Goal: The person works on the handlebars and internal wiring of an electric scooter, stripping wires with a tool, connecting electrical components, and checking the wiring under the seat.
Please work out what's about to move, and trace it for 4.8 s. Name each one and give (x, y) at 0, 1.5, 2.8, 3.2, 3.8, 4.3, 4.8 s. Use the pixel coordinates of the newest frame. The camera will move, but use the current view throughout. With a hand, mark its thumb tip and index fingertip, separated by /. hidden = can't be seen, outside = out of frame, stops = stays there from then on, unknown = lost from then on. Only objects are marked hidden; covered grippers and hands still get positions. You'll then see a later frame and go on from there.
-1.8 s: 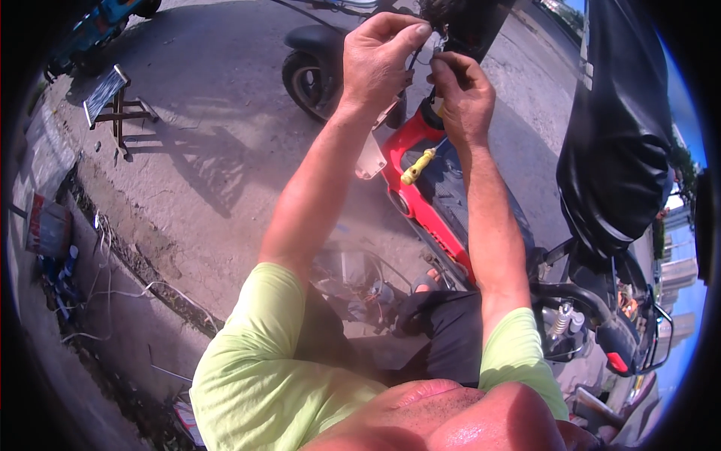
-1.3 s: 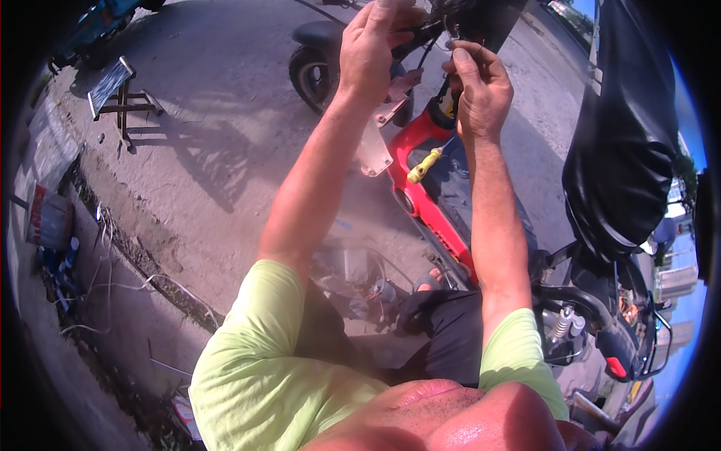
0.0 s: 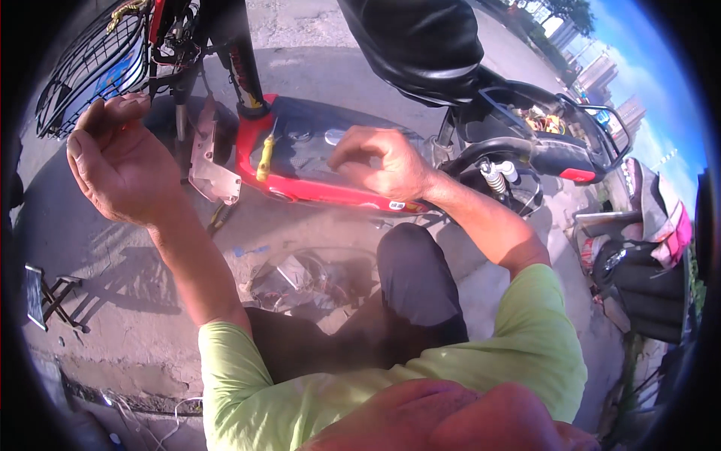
bunch of keys with black fob: hidden hidden hidden (598, 217) (617, 50) outside outside
left hand: (74, 155)/(99, 106) (323, 157)/(320, 162) (323, 166)/(319, 171) (335, 167)/(330, 170) (347, 186)/(341, 183) (316, 203)/(307, 201) (211, 305)/(222, 305)
right hand: (347, 170)/(336, 167) (555, 150)/(552, 147) (585, 162)/(580, 158) (610, 192)/(606, 189) (614, 27)/(609, 21) outside outside

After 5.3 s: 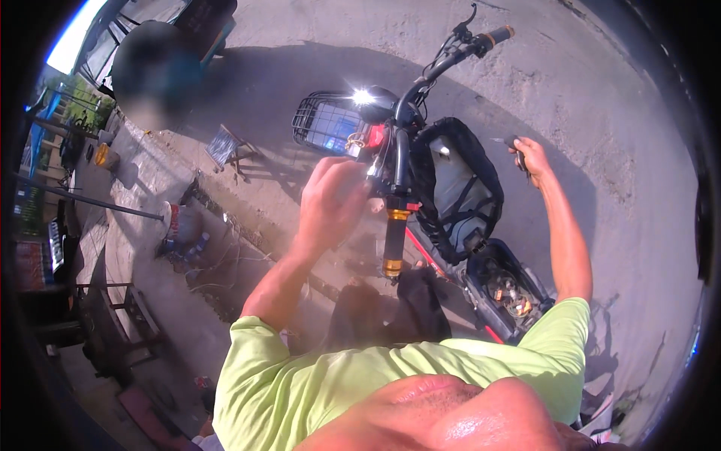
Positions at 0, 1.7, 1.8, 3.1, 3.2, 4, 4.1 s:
bunch of keys with black fob: (517, 153) (392, 116) (389, 119) hidden hidden hidden hidden
left hand: (361, 188)/(356, 170) (405, 196)/(401, 174) (405, 199)/(400, 178) (417, 189)/(415, 162) (421, 186)/(421, 159) (339, 220)/(342, 218) (342, 218)/(345, 215)
right hand: (514, 140)/(510, 142) (395, 109)/(391, 113) (390, 112)/(389, 117) (478, 91)/(470, 92) (494, 105)/(485, 105) (399, 264)/(397, 260) (396, 258)/(394, 254)

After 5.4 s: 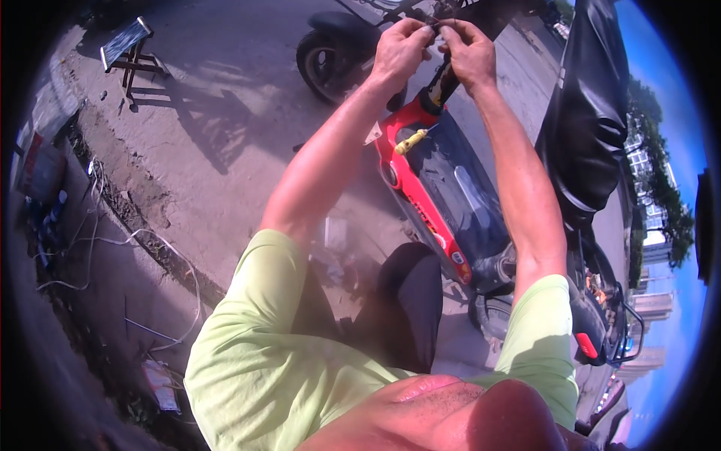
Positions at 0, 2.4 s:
left hand: (427, 31)/(432, 33) (447, 48)/(448, 50)

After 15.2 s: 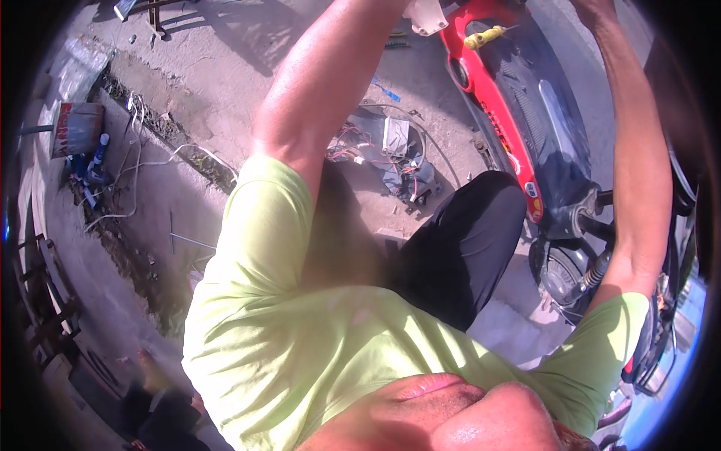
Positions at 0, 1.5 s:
left hand: outside (253, 286)/(255, 288)

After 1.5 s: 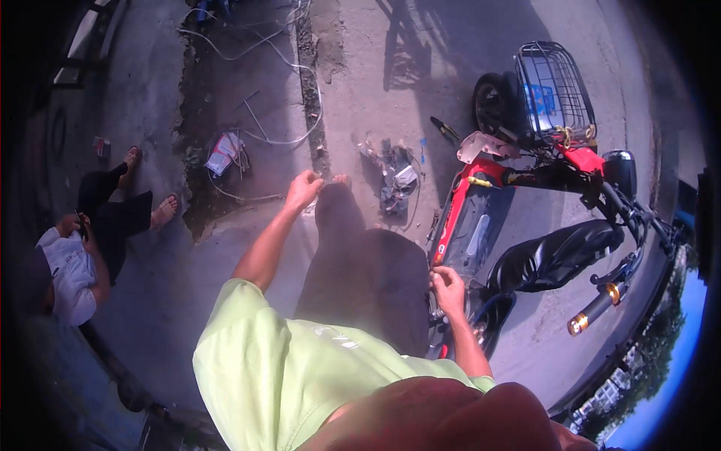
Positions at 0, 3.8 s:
left hand: (318, 185)/(313, 185) (232, 176)/(238, 178)
right hand: (436, 273)/(435, 268) (412, 136)/(412, 139)

